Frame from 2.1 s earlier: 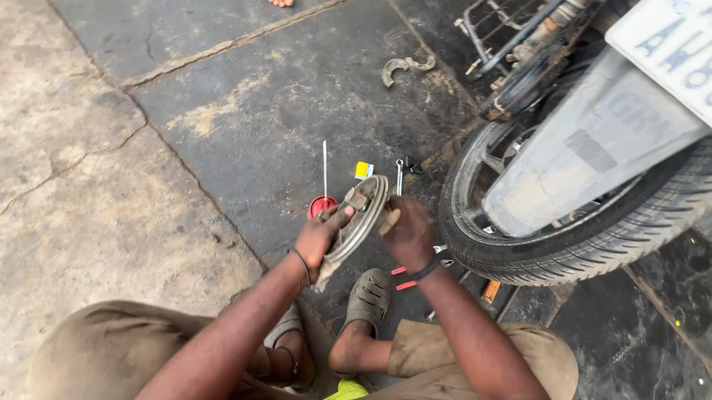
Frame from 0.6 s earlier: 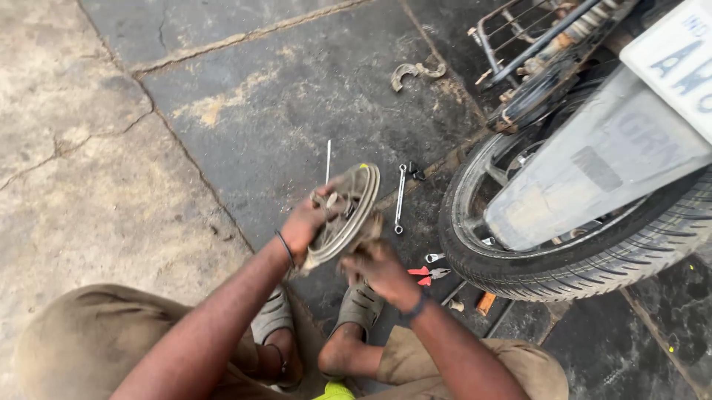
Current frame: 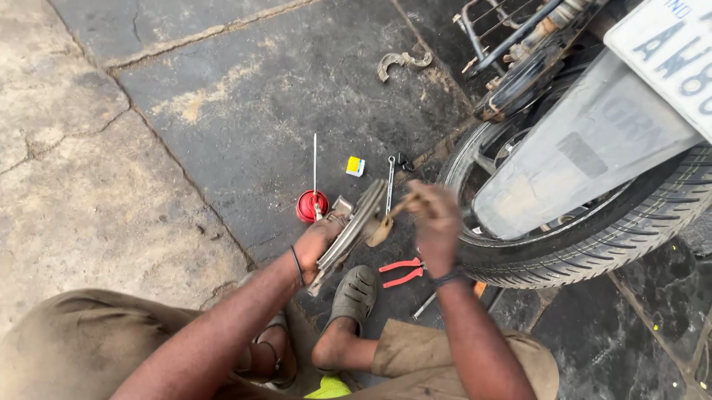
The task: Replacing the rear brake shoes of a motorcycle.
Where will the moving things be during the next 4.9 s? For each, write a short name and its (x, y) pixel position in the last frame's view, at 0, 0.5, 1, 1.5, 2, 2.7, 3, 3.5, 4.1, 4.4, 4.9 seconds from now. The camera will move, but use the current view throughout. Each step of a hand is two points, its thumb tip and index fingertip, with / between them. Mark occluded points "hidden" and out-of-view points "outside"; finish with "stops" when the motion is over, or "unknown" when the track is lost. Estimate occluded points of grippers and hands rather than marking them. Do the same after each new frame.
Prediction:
round metal brake backing plate with lever: (352, 230) (330, 201) (354, 222) (343, 206) (344, 212) (357, 226) (318, 191) (356, 221) (349, 227) (366, 233) (347, 208)
left hand: (346, 216)/(355, 215) (320, 192)/(321, 184) (350, 214)/(357, 213) (336, 190)/(336, 186) (335, 199)/(343, 207) (345, 212)/(345, 215) (317, 181)/(318, 174) (347, 208)/(349, 208) (337, 208)/(341, 194) (362, 221)/(371, 223) (348, 197)/(351, 183)
right hand: (403, 214)/(404, 208) (395, 243)/(403, 211) (432, 202)/(429, 202) (356, 249)/(349, 241) (430, 221)/(429, 199) (427, 209)/(442, 186) (359, 255)/(357, 257) (445, 213)/(448, 194) (377, 229)/(377, 214) (439, 210)/(443, 185) (361, 257)/(362, 241)

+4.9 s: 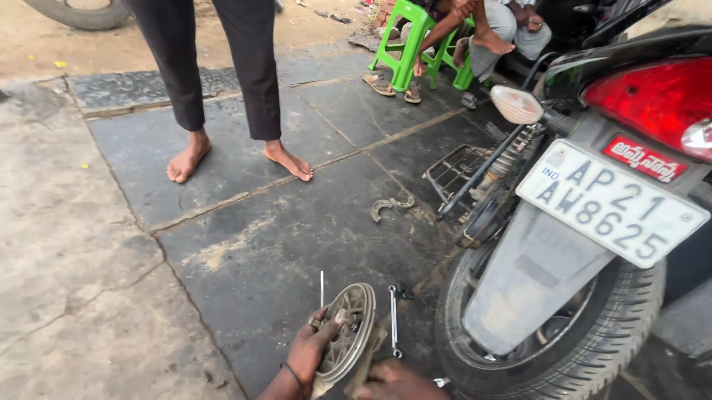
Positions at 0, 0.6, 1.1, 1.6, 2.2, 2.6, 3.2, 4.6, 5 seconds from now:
round metal brake backing plate with lever: (346, 331) (341, 331) (354, 343) (353, 350) (340, 342) (360, 354) (350, 357) (326, 321) (358, 351)
left hand: (345, 321)/(348, 307) (337, 322)/(340, 309) (347, 332)/(356, 323) (348, 339)/(357, 333) (338, 328)/(344, 315) (353, 342)/(365, 338) (341, 349)/(352, 355) (323, 310)/(329, 301) (358, 338)/(369, 346)
right hand: (365, 384)/(365, 365) (375, 374)/(366, 372) (391, 336)/(392, 322) (400, 326)/(398, 318) outside (408, 322)/(405, 311) (390, 332)/(391, 321) (362, 378)/(347, 387) (418, 314)/(419, 300)

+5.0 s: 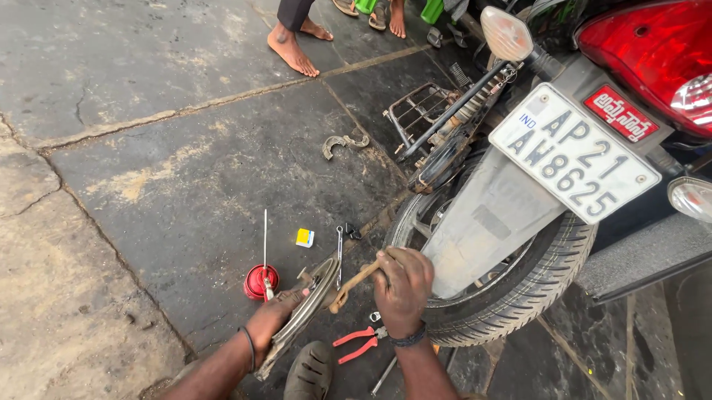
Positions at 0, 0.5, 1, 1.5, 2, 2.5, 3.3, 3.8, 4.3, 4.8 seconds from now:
round metal brake backing plate with lever: (305, 307) (277, 292) (305, 299) (304, 287) (278, 262) (319, 293) (313, 289) (292, 290) (270, 266) (309, 292)
left hand: (304, 292)/(315, 300) (275, 282)/(283, 262) (297, 287)/(302, 280) (297, 278)/(305, 267) (274, 252)/(272, 243) (313, 279)/(314, 270) (307, 280)/(317, 278) (289, 286)/(301, 288) (266, 254)/(266, 243) (304, 278)/(310, 278)
right hand: (373, 272)/(377, 259) (296, 359)/(278, 370) (330, 304)/(329, 293) (349, 279)/(350, 262) (302, 337)/(291, 341) (362, 277)/(365, 259) (343, 284)/(347, 271) (335, 276)/(337, 264) (296, 321)/(293, 315) (343, 280)/(349, 280)

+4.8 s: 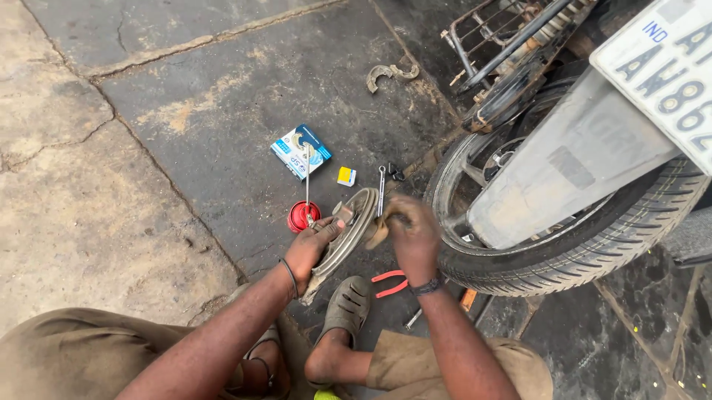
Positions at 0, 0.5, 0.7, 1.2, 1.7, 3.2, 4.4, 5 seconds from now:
round metal brake backing plate with lever: (345, 234) (340, 234) (340, 231) (313, 215) (311, 223) (267, 182) (246, 194) (258, 190)
red oil can with long spout: (304, 217) (304, 217) (304, 217) hidden hidden (303, 261) (302, 289) (319, 271)
left hand: (339, 220)/(345, 219) (331, 221)/(329, 213) (330, 219)/(330, 212) (304, 202)/(290, 189) (310, 209)/(298, 195) (249, 179)/(264, 178) (205, 185)/(226, 177) (233, 190)/(256, 184)
right hand: (382, 224)/(388, 224) (392, 206)/(397, 201) (399, 203)/(409, 193) (372, 275)/(358, 290) (327, 283)/(317, 264) (326, 240)/(317, 248) (333, 307)/(325, 314) (341, 274)/(334, 283)

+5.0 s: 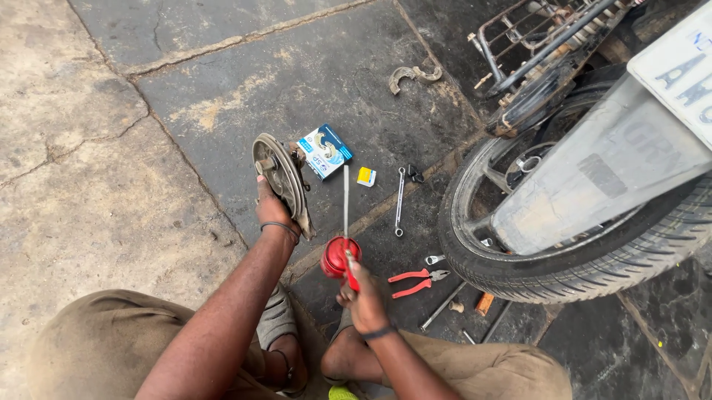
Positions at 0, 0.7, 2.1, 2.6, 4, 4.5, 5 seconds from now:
round metal brake backing plate with lever: (280, 180) (334, 199) (338, 203) (352, 218) (294, 229) (278, 231) (277, 215)
red oil can with long spout: (340, 258) (325, 259) stops
left hand: (257, 179)/(279, 174) (314, 187)/(332, 197) (322, 184)/(334, 202) (340, 200)/(345, 227) (293, 208)/(283, 205) (279, 216)/(272, 200) (238, 219)/(233, 222)
right hand: (358, 265)/(350, 274) (350, 213)/(349, 196) (363, 235)/(355, 239) (415, 183)/(417, 171) (271, 283)/(263, 286) (250, 277)/(248, 279) (327, 254)/(352, 249)

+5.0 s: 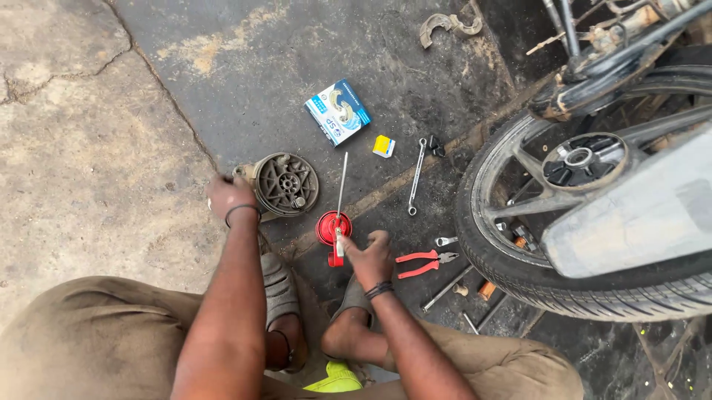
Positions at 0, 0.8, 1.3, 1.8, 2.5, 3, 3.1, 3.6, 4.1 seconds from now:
red oil can with long spout: (334, 229) (389, 212) (396, 209) (399, 214) stops
blue and white brake shoe box: (337, 112) (337, 112) (350, 128) (346, 123) (354, 127) (421, 242) (426, 266) (439, 303) (441, 286)
left hand: (240, 182)/(234, 184) (326, 136)/(317, 107) (334, 152)/(325, 133) (334, 144)/(340, 137) (362, 162)/(352, 122) (394, 195)/(395, 209) (400, 207)/(389, 217) (399, 286)/(392, 243) (379, 265)/(385, 254)
right hand: (339, 238)/(368, 236) (401, 224)/(420, 220) (405, 210)/(418, 204) (385, 229)/(391, 219) (372, 280)/(376, 259) (373, 271)/(428, 205) (377, 278)/(419, 211) (395, 300)/(416, 223) (377, 268)/(447, 223)

